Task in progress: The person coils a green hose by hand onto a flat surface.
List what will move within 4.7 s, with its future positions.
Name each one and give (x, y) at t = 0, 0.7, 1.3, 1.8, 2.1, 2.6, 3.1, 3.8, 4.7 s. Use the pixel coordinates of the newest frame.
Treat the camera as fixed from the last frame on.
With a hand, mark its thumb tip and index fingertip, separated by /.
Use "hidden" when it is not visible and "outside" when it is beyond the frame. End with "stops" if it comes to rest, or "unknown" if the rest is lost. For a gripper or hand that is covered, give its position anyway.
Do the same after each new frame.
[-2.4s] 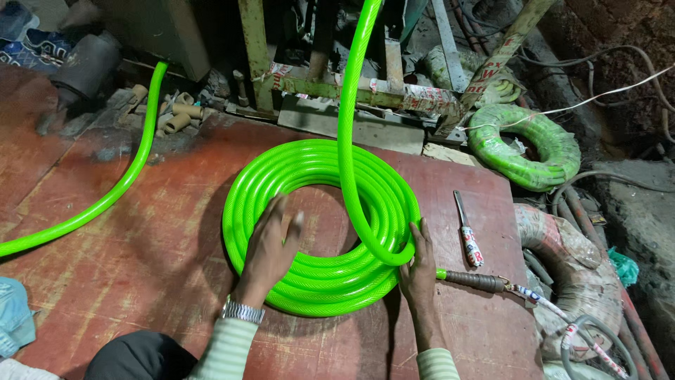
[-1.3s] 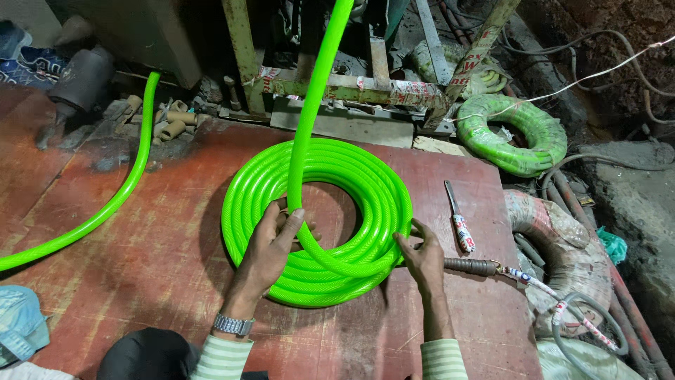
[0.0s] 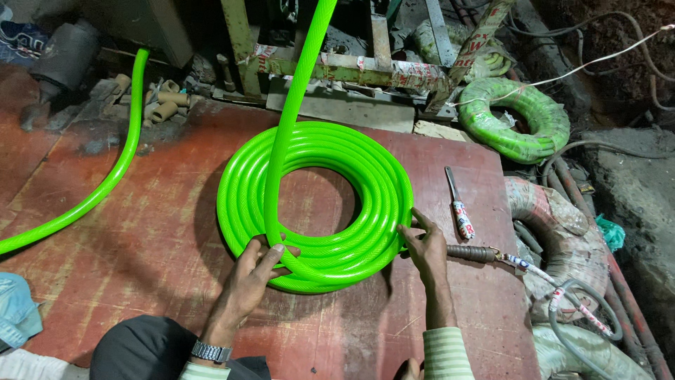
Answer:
left hand: (279, 246)/(285, 246) (272, 262)/(266, 235) (246, 231)/(225, 189) (233, 206)/(232, 193) (230, 211)/(224, 191) (220, 193)/(218, 186) (219, 194)/(217, 190) (218, 195)/(215, 194) (219, 199)/(210, 194)

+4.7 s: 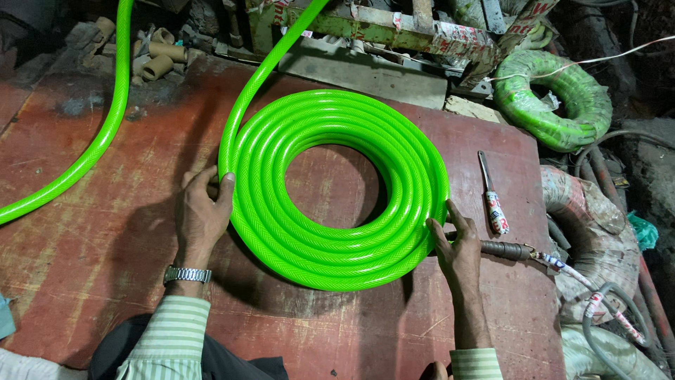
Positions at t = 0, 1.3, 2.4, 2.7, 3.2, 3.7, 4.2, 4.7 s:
bright green hose: (334, 122) (335, 114) (330, 106) (334, 107) (335, 110) stops
left hand: (229, 176)/(218, 170) (231, 156)/(237, 133) (232, 154)/(238, 131) (234, 153)/(240, 132) (234, 154)/(241, 133) stops
right hand: (428, 221)/(450, 202) outside outside (544, 39)/(554, 28) (498, 81)/(511, 67) (464, 101)/(475, 86) (449, 125)/(453, 110) (442, 143)/(443, 128)

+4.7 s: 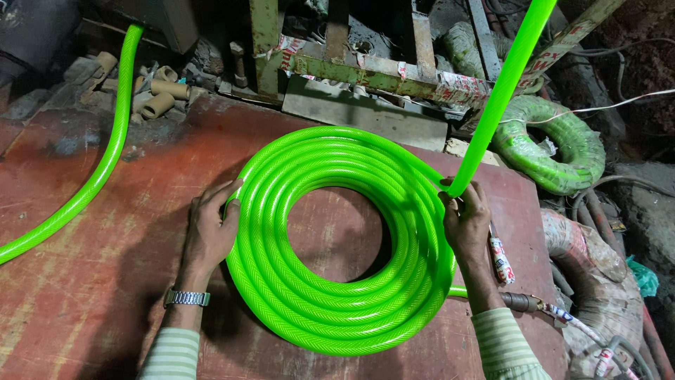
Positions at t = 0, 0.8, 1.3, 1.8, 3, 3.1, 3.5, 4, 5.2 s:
bright green hose: (337, 163) (339, 163) (338, 163) (337, 164) (357, 171) (379, 178) (370, 172) (360, 172) (363, 170)
left hand: (234, 204)/(242, 182) (233, 205)/(242, 182) (233, 203)/(241, 180) (221, 199)/(226, 180) (373, 161)/(362, 147) (401, 144)/(380, 118) (368, 174)/(358, 157) (356, 210)/(351, 193) (332, 252)/(332, 252)
right hand: (445, 194)/(447, 179) (436, 215)/(435, 206) (434, 219)/(432, 212) (432, 231)/(435, 205) (424, 257)/(415, 230) (416, 258)/(408, 232) (405, 261)/(394, 241) (402, 266)/(392, 250) (377, 305)/(360, 275)

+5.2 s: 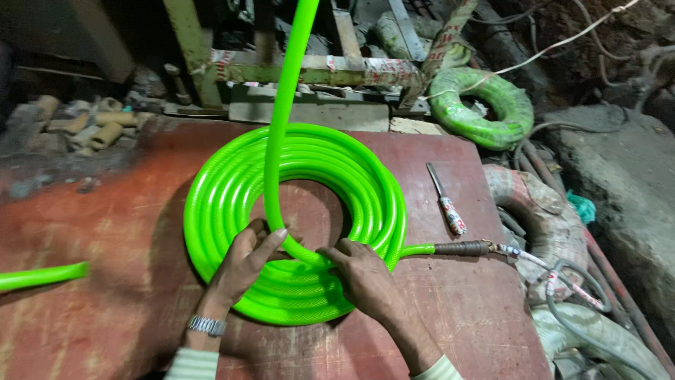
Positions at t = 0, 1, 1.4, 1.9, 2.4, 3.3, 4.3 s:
bright green hose: (301, 156) (297, 155) (296, 153) (297, 154) (295, 155) (288, 157) (283, 159)
left hand: (284, 232)/(286, 233) (293, 260)/(294, 247) (257, 230)/(262, 208) (245, 227)/(242, 213) (238, 231)/(237, 219) (216, 220)/(204, 217) (210, 218)/(197, 198)
right hand: (339, 274)/(318, 251) (326, 297)/(323, 274) (332, 295)/(318, 278) (333, 296)/(327, 284) (334, 300)/(328, 284) (297, 310)/(290, 294) (242, 304)/(244, 280)

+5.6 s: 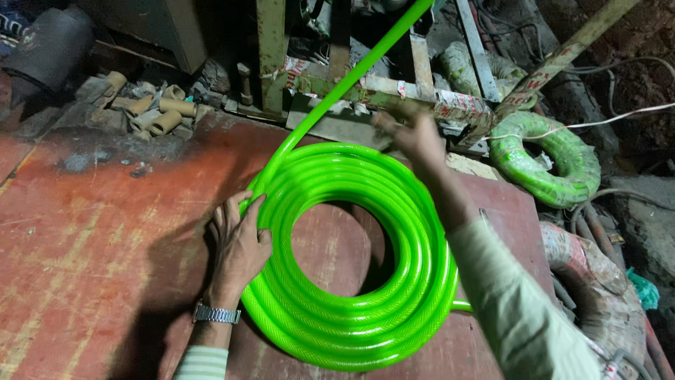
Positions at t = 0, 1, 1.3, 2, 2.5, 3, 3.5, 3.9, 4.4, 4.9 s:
left hand: (260, 235)/(265, 197) (259, 231)/(265, 198) (258, 232)/(267, 202) (257, 235)/(267, 202) (256, 232)/(265, 200) (254, 232)/(265, 202) (255, 232)/(265, 201) (253, 229)/(263, 199) (234, 216)/(251, 188) (259, 227)/(271, 202)
right hand: (368, 130)/(377, 110) (529, 88)/(539, 83) (531, 116)/(542, 111) (499, 155)/(512, 153) (484, 167)/(495, 165) (474, 186)/(484, 185) (455, 197)/(466, 197) (429, 209)/(445, 202) (427, 226)/(433, 219) (423, 230)/(428, 222)

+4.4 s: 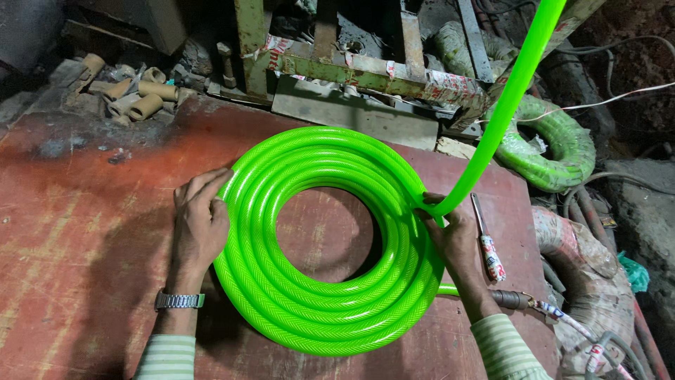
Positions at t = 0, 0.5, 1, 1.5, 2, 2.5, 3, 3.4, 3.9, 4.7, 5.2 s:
left hand: (217, 202)/(234, 174) (243, 213)/(256, 188) (241, 219)/(248, 187) (240, 222)/(250, 188) (334, 221)/(340, 195) (394, 229)/(378, 187) (320, 229)/(321, 211) (298, 227)/(301, 212) (299, 237)/(297, 218) (306, 243)/(297, 230) (306, 253)/(307, 239)
right hand: (417, 211)/(424, 204) (413, 215)/(418, 207) (413, 215)/(416, 206) (412, 216)/(413, 207) (409, 223)/(413, 207) (409, 220)/(409, 211) (411, 228)/(406, 209) (358, 265)/(357, 237) (362, 271)/(358, 253) (384, 283)/(378, 263) (357, 311)/(334, 279)

